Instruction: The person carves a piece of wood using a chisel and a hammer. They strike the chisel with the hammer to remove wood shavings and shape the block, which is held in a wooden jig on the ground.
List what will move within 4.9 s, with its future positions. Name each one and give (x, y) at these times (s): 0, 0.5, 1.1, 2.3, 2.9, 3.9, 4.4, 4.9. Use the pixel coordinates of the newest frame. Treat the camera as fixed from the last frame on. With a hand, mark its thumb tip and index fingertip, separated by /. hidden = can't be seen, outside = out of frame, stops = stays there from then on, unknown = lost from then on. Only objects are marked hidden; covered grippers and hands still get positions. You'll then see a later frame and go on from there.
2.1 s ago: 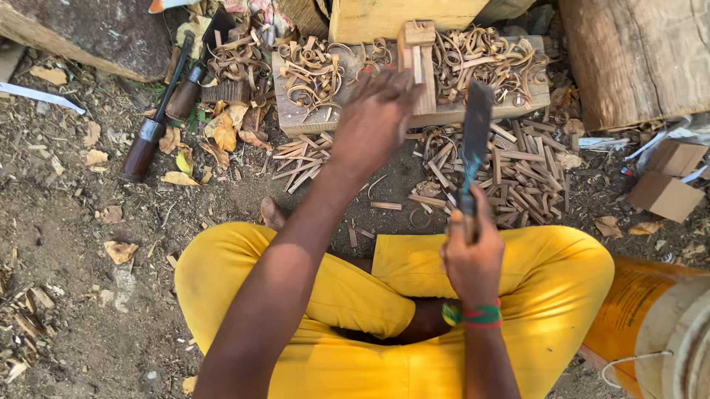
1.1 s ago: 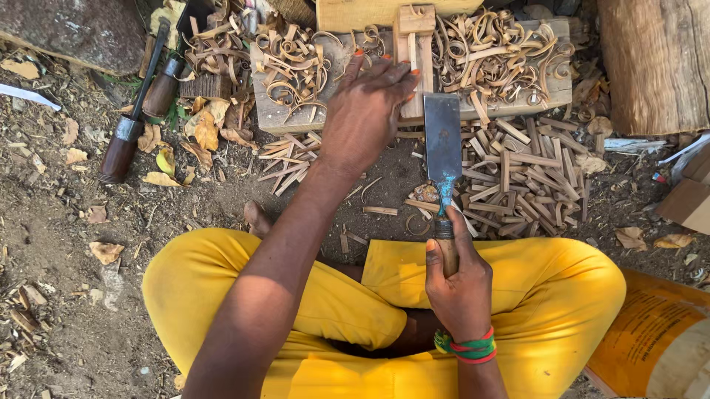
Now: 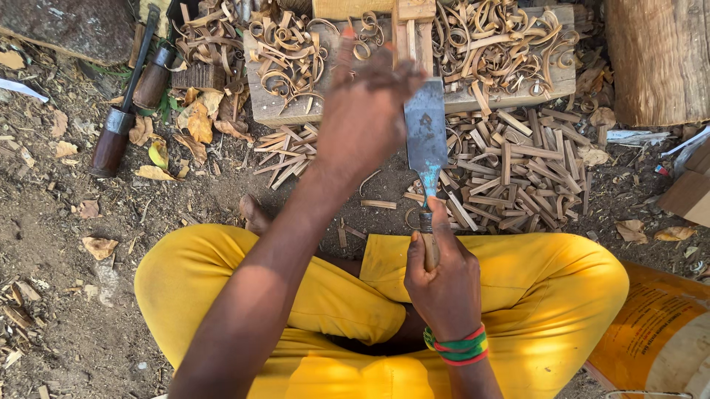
wide flat chisel with wooden handle: (428, 168) (423, 115) (483, 166) (453, 170) (453, 170) (434, 175) stops
left hand: (392, 93)/(427, 74) (407, 93)/(409, 65) (393, 95)/(423, 66) (403, 91)/(405, 66) (413, 93)/(413, 74) (380, 91)/(411, 69) (384, 96)/(413, 71) (386, 95)/(413, 66)
right hand: (417, 236)/(434, 194) (413, 198)/(430, 150) (451, 221)/(474, 188) (438, 234)/(459, 203) (437, 232)/(459, 201) (430, 242)/(444, 205) stops

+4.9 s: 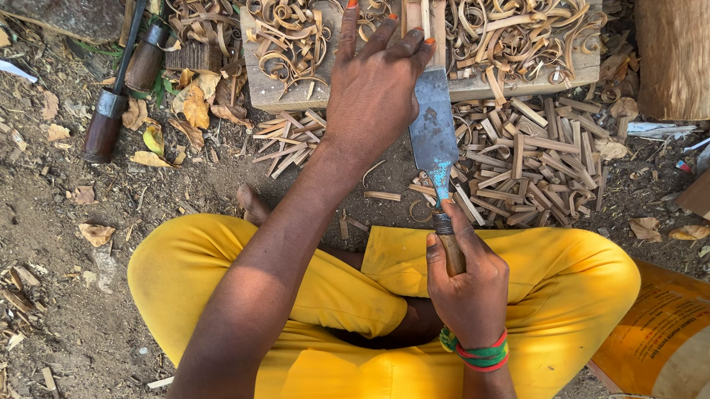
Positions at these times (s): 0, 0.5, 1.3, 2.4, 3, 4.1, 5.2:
wide flat chisel with wooden handle: (439, 168) (452, 165) (451, 178) (506, 148) (456, 171) (455, 166) (445, 108)
left hand: (393, 79)/(423, 48) (394, 81)/(421, 50) (481, 168)/(495, 155) (377, 90)/(406, 45) (396, 83)/(427, 51) (395, 83)/(428, 49) (426, 109)/(439, 63)
right hand: (432, 236)/(449, 201) (450, 226)/(463, 198) (448, 235)/(458, 210) (460, 213)/(483, 177) (450, 240)/(466, 209) (447, 233)/(463, 200) (437, 181)/(455, 141)

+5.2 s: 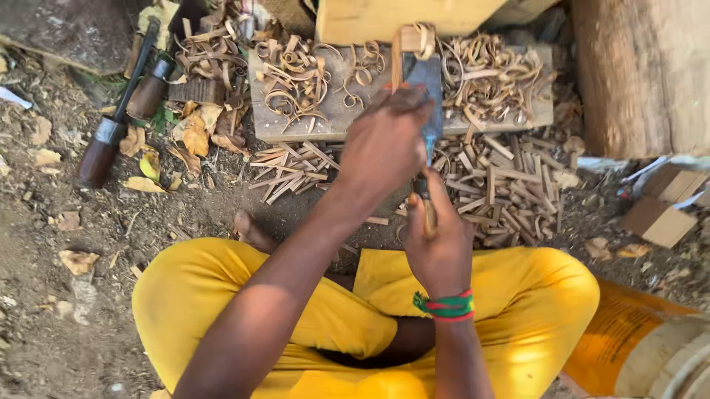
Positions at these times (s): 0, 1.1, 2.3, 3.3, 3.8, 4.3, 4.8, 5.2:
wide flat chisel with wooden handle: (427, 142) (445, 180) (437, 191) (429, 192) (436, 173) (433, 186) (429, 195) (432, 193)
left hand: (409, 142)/(421, 103) (385, 120)/(402, 95) (389, 120)/(407, 92) (388, 120)/(404, 91) (389, 116)/(403, 84) (388, 125)/(408, 89) (385, 117)/(405, 85) (386, 117)/(405, 83)
right hand: (423, 207)/(437, 171) (439, 236)/(453, 209) (430, 252)/(445, 222) (425, 252)/(438, 222) (432, 237)/(443, 211) (430, 246)/(442, 218) (427, 255)/(440, 227) (428, 252)/(441, 225)

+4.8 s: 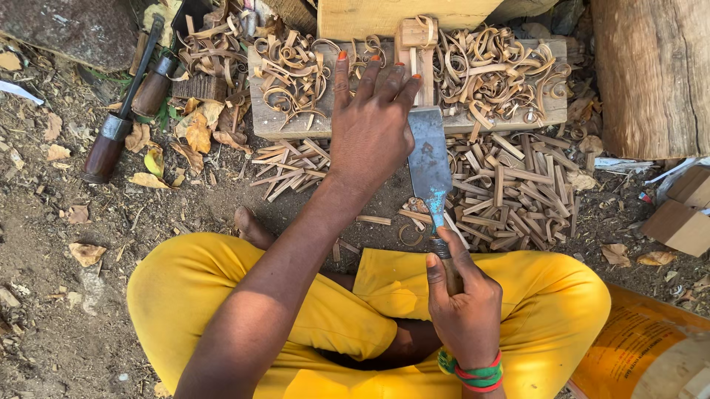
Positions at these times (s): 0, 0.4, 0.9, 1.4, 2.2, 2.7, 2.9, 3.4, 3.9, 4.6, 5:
wide flat chisel with wooden handle: (434, 195) (436, 193) (436, 192) (433, 171) (458, 207) (442, 200) (449, 201) (445, 201) (440, 194) stops
left hand: (390, 114)/(412, 81) (392, 114)/(412, 79) (400, 121)/(419, 83) (429, 161)/(432, 114) (389, 123)/(413, 85) (397, 120)/(421, 94) (398, 122)/(415, 99) (404, 112)/(417, 93) (395, 122)/(417, 89) (398, 118)/(420, 86) (400, 117)/(420, 86)
right hand: (430, 257)/(445, 228) (431, 254)/(446, 226) (430, 256)/(439, 223) (424, 228)/(438, 196) (438, 256)/(460, 221) (436, 262)/(452, 232) (439, 262)/(458, 233) (438, 260)/(455, 232) (431, 257)/(449, 226) stops

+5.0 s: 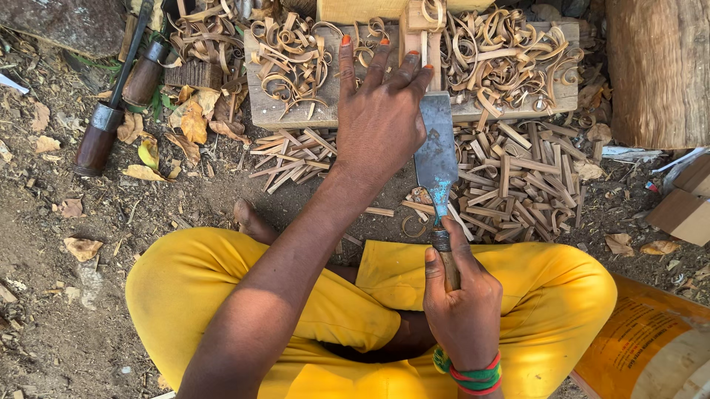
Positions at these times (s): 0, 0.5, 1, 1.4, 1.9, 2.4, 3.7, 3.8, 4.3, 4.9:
wide flat chisel with wooden handle: (439, 186) (437, 186) (434, 155) (430, 121) (468, 195) (458, 189) (436, 170) (435, 168) (432, 124) (453, 183)
left hand: (403, 104)/(424, 71) (400, 109)/(425, 71) (430, 143)/(435, 105) (413, 117)/(434, 73) (411, 102)/(442, 74) (394, 106)/(428, 85) (422, 139)/(439, 96) (425, 143)/(438, 102) (425, 134)/(439, 66) (394, 107)/(424, 78)
right hand: (431, 252)/(448, 218) (429, 254)/(444, 214) (421, 222)/(438, 186) (420, 194)/(442, 150) (450, 246)/(466, 217) (443, 247)/(461, 219) (422, 231)/(438, 192) (421, 226)/(436, 187) (420, 194)/(440, 155) (438, 240)/(455, 210)

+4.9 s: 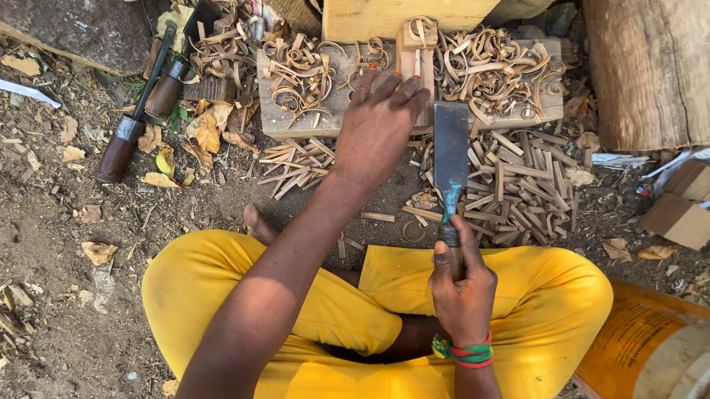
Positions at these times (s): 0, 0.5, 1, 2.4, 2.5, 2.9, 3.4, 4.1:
wide flat chisel with wooden handle: (450, 188) (441, 191) (440, 189) (429, 191) (428, 191) (428, 191) (428, 188) (423, 154)
left hand: (394, 120)/(422, 93) (382, 118)/(413, 94) (386, 113)/(405, 88) (386, 114)/(410, 88) (387, 113)/(410, 87) (388, 114)/(410, 88) (390, 114)/(411, 87) (417, 129)/(422, 97)
right hand: (438, 243)/(454, 215) (430, 245)/(445, 217) (427, 242)/(444, 212) (420, 250)/(436, 217) (420, 253)/(435, 219) (419, 251)/(436, 218) (419, 244)/(432, 210) (412, 211)/(427, 175)

